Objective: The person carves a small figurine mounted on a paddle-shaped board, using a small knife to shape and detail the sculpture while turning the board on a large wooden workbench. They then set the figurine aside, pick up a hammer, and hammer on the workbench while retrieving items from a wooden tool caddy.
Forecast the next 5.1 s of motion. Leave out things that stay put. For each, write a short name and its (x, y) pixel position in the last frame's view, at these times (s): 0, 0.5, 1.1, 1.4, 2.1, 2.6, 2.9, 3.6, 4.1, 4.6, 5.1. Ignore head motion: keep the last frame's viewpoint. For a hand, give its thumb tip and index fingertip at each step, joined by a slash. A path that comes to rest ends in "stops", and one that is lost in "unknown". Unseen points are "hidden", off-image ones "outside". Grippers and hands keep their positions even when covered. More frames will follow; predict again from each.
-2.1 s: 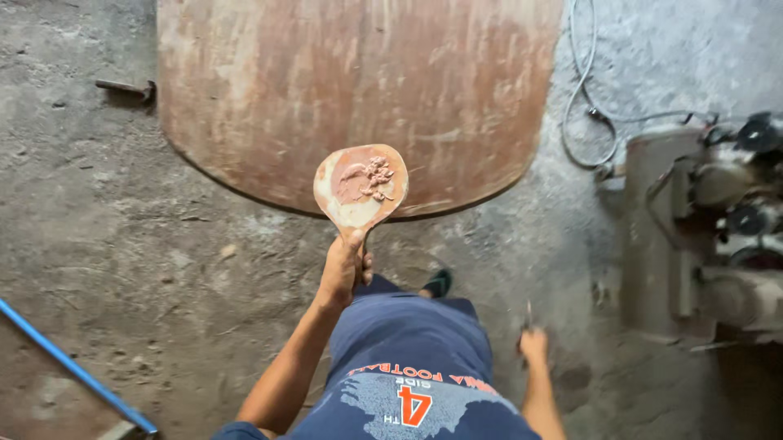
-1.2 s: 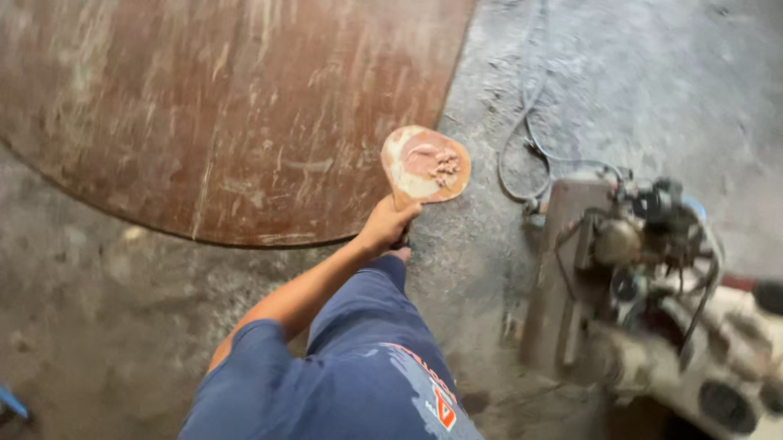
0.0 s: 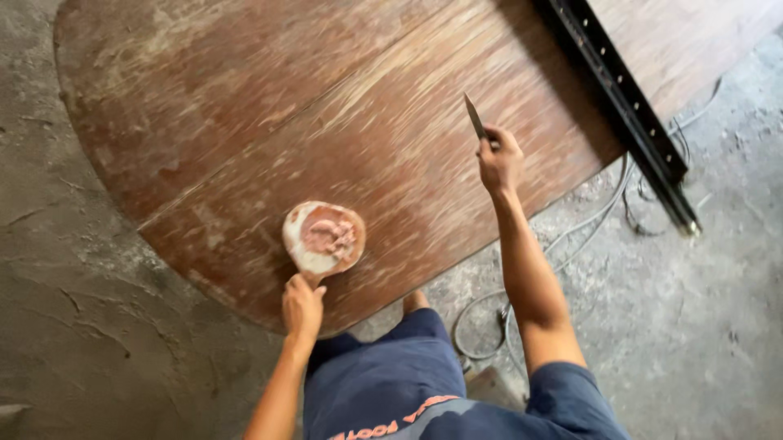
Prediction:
wooden paddle with pink putty: (323, 240) (315, 253) (317, 255) (322, 244) (338, 221) (348, 240) (349, 237) (347, 247) (348, 249) (350, 260) (348, 269)
small knife: (478, 126) (459, 21) (459, 17) (410, 94) (459, 214) (416, 246) (383, 271) (414, 291) (428, 271) (395, 274) (420, 302)
left hand: (323, 288)/(300, 277) (314, 300)/(292, 294) (315, 299)/(295, 293) (317, 290)/(299, 285) (347, 267)/(339, 264) (349, 276)/(368, 290) (357, 271)/(376, 283) (354, 275)/(379, 284) (359, 288)/(386, 298) (358, 302)/(389, 316) (354, 314)/(382, 324)
right hand: (484, 136)/(486, 125) (462, 20)/(463, 16) (467, 19)/(462, 12) (420, 94)/(416, 94) (462, 229)/(462, 221) (408, 295)/(404, 283) (396, 289)/(387, 278) (424, 307)/(415, 295) (435, 287)/(436, 275) (413, 295)/(404, 286) (440, 315)/(425, 306)

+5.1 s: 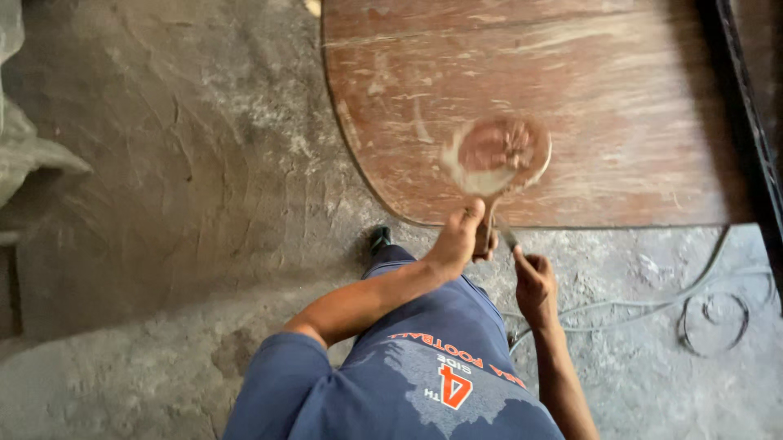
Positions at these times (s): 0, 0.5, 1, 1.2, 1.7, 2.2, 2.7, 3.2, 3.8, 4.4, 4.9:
wooden paddle with pink putty: (497, 158) (522, 178) (503, 172) (510, 172) (523, 171) (526, 178) (462, 168) (467, 159) stops
small knife: (511, 242) (555, 230) (552, 251) (544, 250) (548, 251) (596, 248) (565, 315) (548, 354) stops
left hand: (477, 200)/(490, 226) (498, 216)/(502, 242) (477, 213)/(472, 243) (485, 217)/(480, 243) (495, 218)/(487, 244) (497, 219)/(488, 245) (451, 214)/(437, 216) (452, 198)/(429, 182) (445, 201)/(424, 180) stops
right hand: (521, 264)/(517, 246) (555, 247)/(558, 238) (558, 267)/(566, 258) (547, 265)/(555, 254) (555, 266)/(563, 253) (595, 267)/(594, 256) (520, 346)/(523, 365) (531, 332)/(533, 341) (529, 337)/(532, 345) (526, 332)/(527, 341) (524, 331)/(526, 340)

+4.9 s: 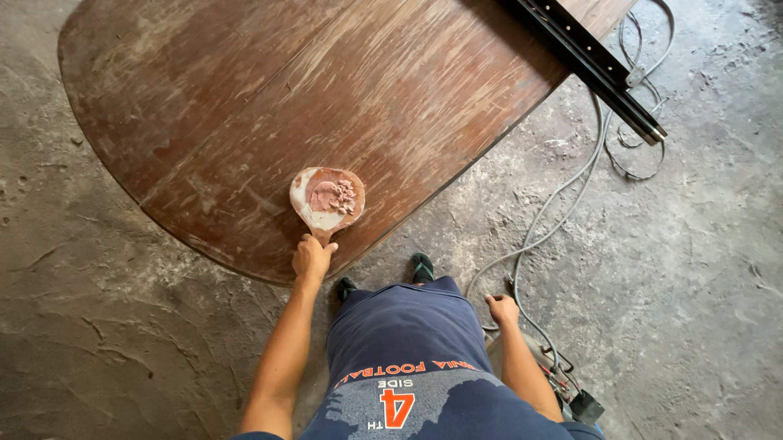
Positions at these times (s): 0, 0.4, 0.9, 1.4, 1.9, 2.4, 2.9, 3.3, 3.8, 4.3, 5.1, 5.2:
right hand: (481, 289)/(490, 293) (485, 287)/(494, 291) (506, 298)/(502, 298) (495, 300)/(492, 300) (495, 296)/(494, 297) (496, 295)/(496, 297) (494, 292)/(497, 297) (494, 291)/(500, 293) (493, 293)/(500, 298) (496, 292)/(498, 296) (488, 289)/(490, 291) (487, 287)/(489, 289)

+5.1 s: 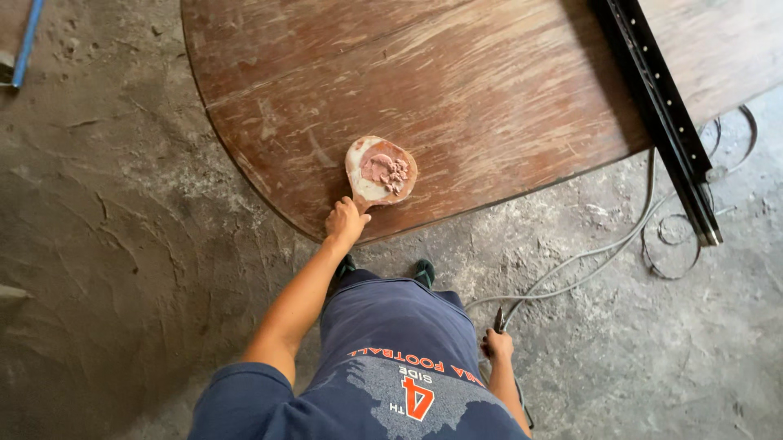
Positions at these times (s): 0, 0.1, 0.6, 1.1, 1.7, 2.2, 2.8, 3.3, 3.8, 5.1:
wooden paddle with pink putty: (380, 172) (380, 172) (385, 170) (381, 158) (371, 156) (363, 160) (353, 165) (355, 163) stops
small knife: (498, 324) (498, 321) (501, 321) (534, 308) (541, 161) (499, 141) stops
left hand: (371, 216)/(347, 201) (372, 215)/(347, 200) (375, 214)/(353, 200) (356, 188)/(339, 176) (352, 187)/(333, 174) (344, 192)/(324, 182) stops
right hand: (487, 324)/(487, 328) (487, 323)/(487, 326) (489, 321)/(487, 325) (527, 303)/(530, 310) (534, 168)/(537, 172) (503, 151)/(506, 148) stops

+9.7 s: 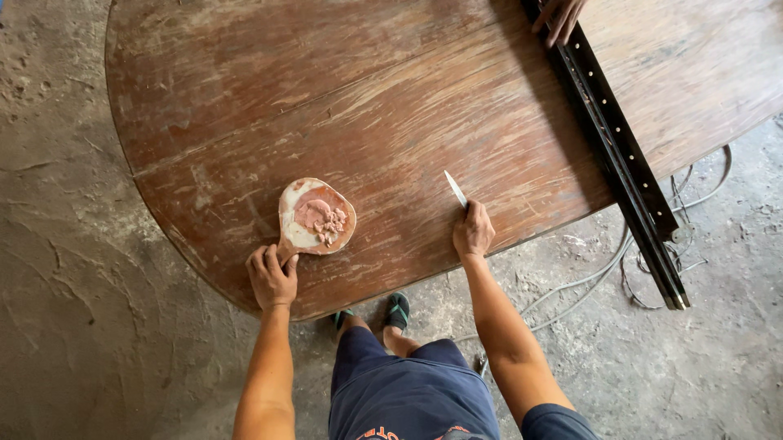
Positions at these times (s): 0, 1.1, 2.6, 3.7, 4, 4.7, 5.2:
wooden paddle with pink putty: (316, 218) (317, 214) (314, 315) (545, 304) (626, 308) outside outside
small knife: (459, 194) (452, 210) outside outside outside outside outside
left hand: (297, 253)/(274, 243) (297, 248)/(275, 239) (315, 366)/(310, 366) (507, 358)/(502, 348) (581, 359)/(577, 343) (723, 396)/(725, 377) outside
right hand: (464, 205)/(467, 200) (457, 217)/(458, 219) outside outside outside outside outside

